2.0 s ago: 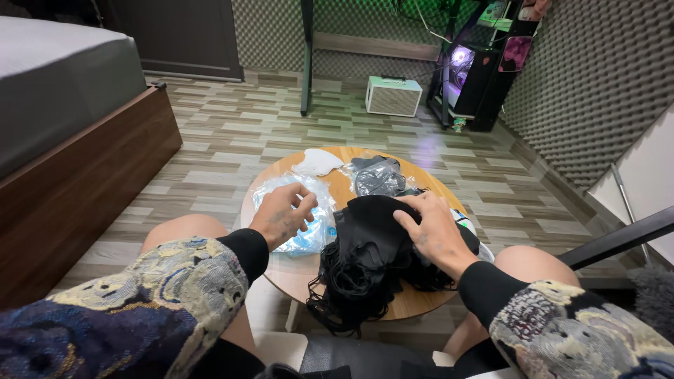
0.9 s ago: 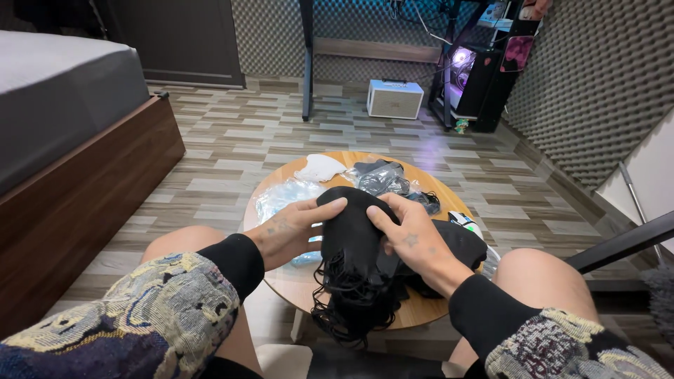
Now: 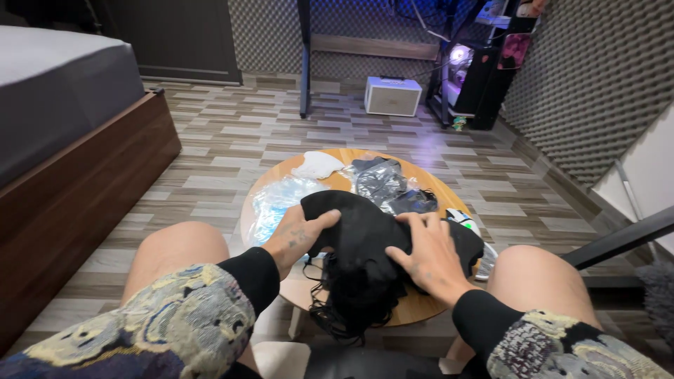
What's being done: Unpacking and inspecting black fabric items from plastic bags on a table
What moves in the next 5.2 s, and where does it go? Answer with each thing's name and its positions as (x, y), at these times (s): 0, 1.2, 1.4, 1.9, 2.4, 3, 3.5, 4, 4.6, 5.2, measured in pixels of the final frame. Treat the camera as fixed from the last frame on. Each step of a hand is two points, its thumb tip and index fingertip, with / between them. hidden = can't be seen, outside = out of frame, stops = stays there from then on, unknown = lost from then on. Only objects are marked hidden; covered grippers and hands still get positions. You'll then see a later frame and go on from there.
stack of black face masks: (335, 214) (324, 207) (320, 207) (359, 225) (377, 222) (377, 220) (338, 212) (341, 216) (334, 211) (343, 223)
black face mask: (377, 244) (376, 224) (359, 230) (361, 227) (378, 222) hidden hidden hidden hidden hidden
black face mask: hidden hidden hidden hidden hidden hidden (381, 243) (381, 243) (412, 218) (356, 225)
left hand: (348, 210)/(340, 210) (346, 207)/(341, 217) (349, 209)/(348, 219) (325, 167)/(359, 201) (372, 193)/(366, 196) (380, 188)/(377, 201) (337, 198)/(330, 208) (339, 204)/(331, 212) (332, 196)/(324, 207) (334, 172)/(358, 208)
right hand: (390, 252)/(399, 220) (414, 207)/(409, 200) (391, 213)/(387, 209) (392, 212)/(395, 209) (403, 198)/(396, 202) (398, 195)/(394, 201) (393, 243)/(401, 222) (398, 244)/(408, 222) (442, 203)/(441, 198) (383, 211)/(394, 201)

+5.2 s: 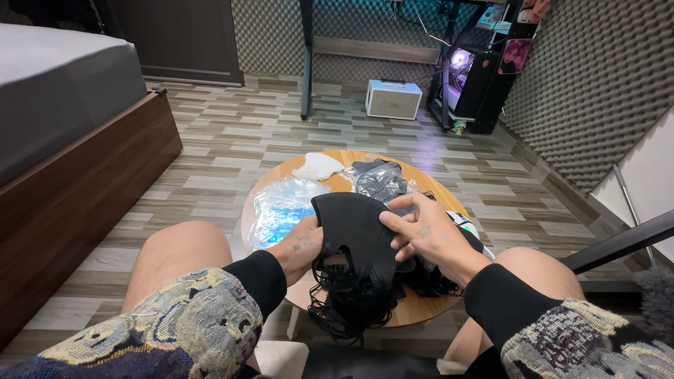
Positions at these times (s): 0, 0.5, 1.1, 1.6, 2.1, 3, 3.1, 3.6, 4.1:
stack of black face masks: (342, 227) (358, 232) (371, 230) (361, 229) (339, 216) (341, 215) (341, 214) (346, 219) (359, 233)
black face mask: hidden hidden hidden hidden (383, 245) (424, 220) (434, 217) (358, 232) (359, 233)
left hand: (334, 177)/(357, 212) (364, 204)/(361, 211) (340, 194)/(342, 195) (372, 218)/(371, 230) (342, 207)/(337, 217) (344, 203)/(338, 217) (343, 205)/(337, 220) (366, 218)/(359, 224) (353, 171)/(365, 212)
right hand: (382, 216)/(393, 206) (383, 216)/(390, 222) (395, 208)/(387, 221) (380, 201)/(374, 212) (392, 254)/(398, 228) (453, 205)/(455, 203) (466, 206)/(468, 202) (385, 217)/(389, 217) (383, 219)/(389, 226)

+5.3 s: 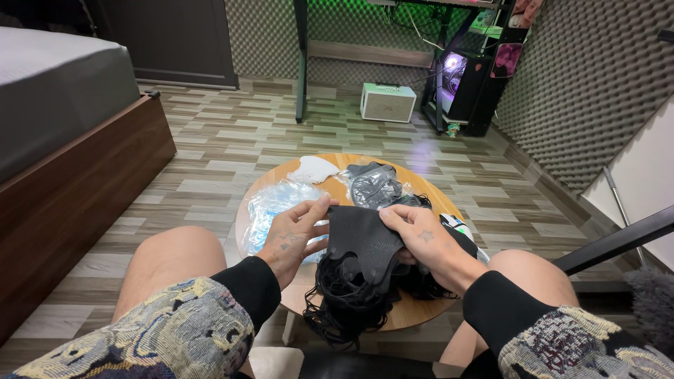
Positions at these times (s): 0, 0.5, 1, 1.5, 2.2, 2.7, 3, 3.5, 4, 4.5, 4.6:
stack of black face masks: (362, 237) (356, 230) (343, 218) (347, 222) (334, 214) (334, 208) (349, 228) (355, 229) stops
black face mask: hidden hidden (379, 252) (386, 252) (419, 220) (352, 229) (353, 228) (355, 229) hidden hidden hidden
left hand: (332, 196)/(340, 206) (363, 231)/(359, 242) (350, 216)/(347, 226) (353, 217)/(349, 230) (334, 210)/(334, 222) (352, 214)/(350, 232) (354, 208)/(356, 230) (352, 201)/(353, 226) (337, 195)/(342, 197) (329, 191)/(337, 194) (327, 191)/(336, 196)
right hand: (383, 212)/(371, 220) (384, 202)/(371, 215) (388, 262)/(398, 237) (401, 244)/(413, 236) (453, 209)/(456, 206) (382, 211)/(387, 209) (383, 215)/(394, 208) (380, 212)/(386, 220) (391, 203)/(383, 204) (389, 207)/(373, 204) (388, 209)/(372, 207)

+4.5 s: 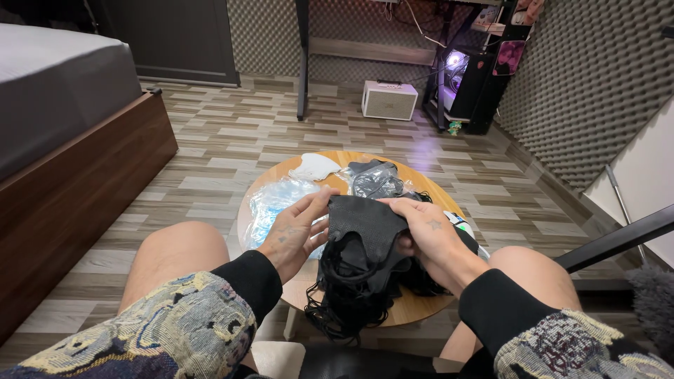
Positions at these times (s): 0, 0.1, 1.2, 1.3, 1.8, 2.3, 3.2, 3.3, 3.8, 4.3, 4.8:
stack of black face masks: (363, 226) (361, 228) (348, 218) (347, 218) (348, 219) (332, 212) (347, 222) (350, 224) (360, 231) stops
black face mask: hidden hidden (383, 250) (383, 250) (383, 250) (404, 218) (354, 224) (354, 226) (360, 231) hidden hidden
left hand: (330, 189)/(339, 192) (329, 189)/(337, 194) (353, 211)/(348, 226) (352, 212)/(346, 227) (349, 214)/(345, 226) (336, 204)/(333, 216) (358, 221)/(354, 226) (365, 217)/(360, 224) (356, 207)/(359, 229) (333, 195)/(339, 198) (329, 185)/(339, 188)
right hand: (391, 205)/(374, 202) (390, 207)/(374, 205) (386, 263)/(400, 237) (387, 262)/(404, 236) (399, 242)/(412, 232) (430, 207)/(424, 202) (381, 214)/(395, 213) (381, 214)/(396, 217) (379, 209)/(383, 205) (387, 215)/(375, 219) (378, 217)/(367, 224)

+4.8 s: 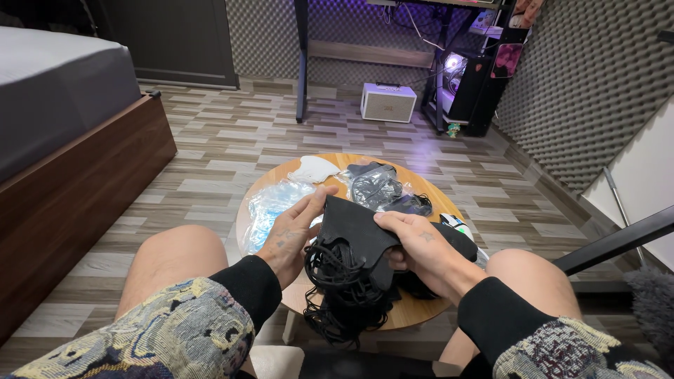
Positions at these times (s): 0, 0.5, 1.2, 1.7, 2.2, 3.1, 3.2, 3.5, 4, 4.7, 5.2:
stack of black face masks: (355, 232) (363, 230) (343, 218) (345, 219) (339, 216) (351, 224) (354, 228) (360, 233) (359, 231) (357, 235) (358, 229)
black face mask: hidden hidden (383, 248) (383, 248) (409, 227) (357, 232) (357, 232) (360, 233) hidden hidden hidden
left hand: (326, 187)/(337, 191) (364, 215)/(367, 235) (343, 216)/(339, 230) (346, 220)/(343, 235) (340, 216)/(338, 227) (351, 203)/(359, 228) (317, 177)/(364, 221) (353, 212)/(357, 235) (335, 198)/(339, 195) (328, 193)/(339, 198) (361, 227)/(356, 239)
right hand: (375, 219)/(365, 226) (378, 209)/(373, 207) (392, 261)/(405, 240) (400, 241)/(413, 231) (442, 214)/(447, 211) (385, 214)/(391, 217) (388, 215)/(394, 217) (376, 212)/(387, 207) (381, 217)/(373, 224) (376, 220)/(368, 230) (387, 202)/(378, 217)

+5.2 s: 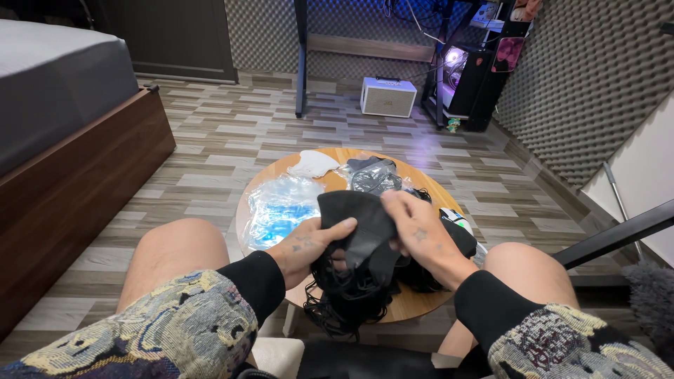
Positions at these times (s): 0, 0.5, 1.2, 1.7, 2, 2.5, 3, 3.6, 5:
stack of black face masks: (357, 223) (341, 212) (341, 213) (336, 209) (334, 200) (353, 220) (362, 226) (360, 223) (338, 213)
black face mask: hidden (376, 245) (381, 243) (417, 235) (358, 229) (356, 222) (362, 226) hidden hidden
left hand: (360, 222)/(355, 234) (342, 210)/(339, 223) (343, 211)/(340, 224) (339, 207)/(337, 220) (354, 212)/(347, 218) (352, 204)/(355, 223) (363, 206)/(365, 227) (334, 187)/(340, 188) (339, 210)/(335, 225)
right hand: (386, 196)/(377, 212) (383, 256)/(398, 232) (398, 231)/(405, 227) (441, 210)/(441, 208) (390, 213)/(391, 208) (383, 209)/(393, 208) (378, 206)/(378, 204) (380, 208)/(373, 210) (388, 253)/(402, 227)

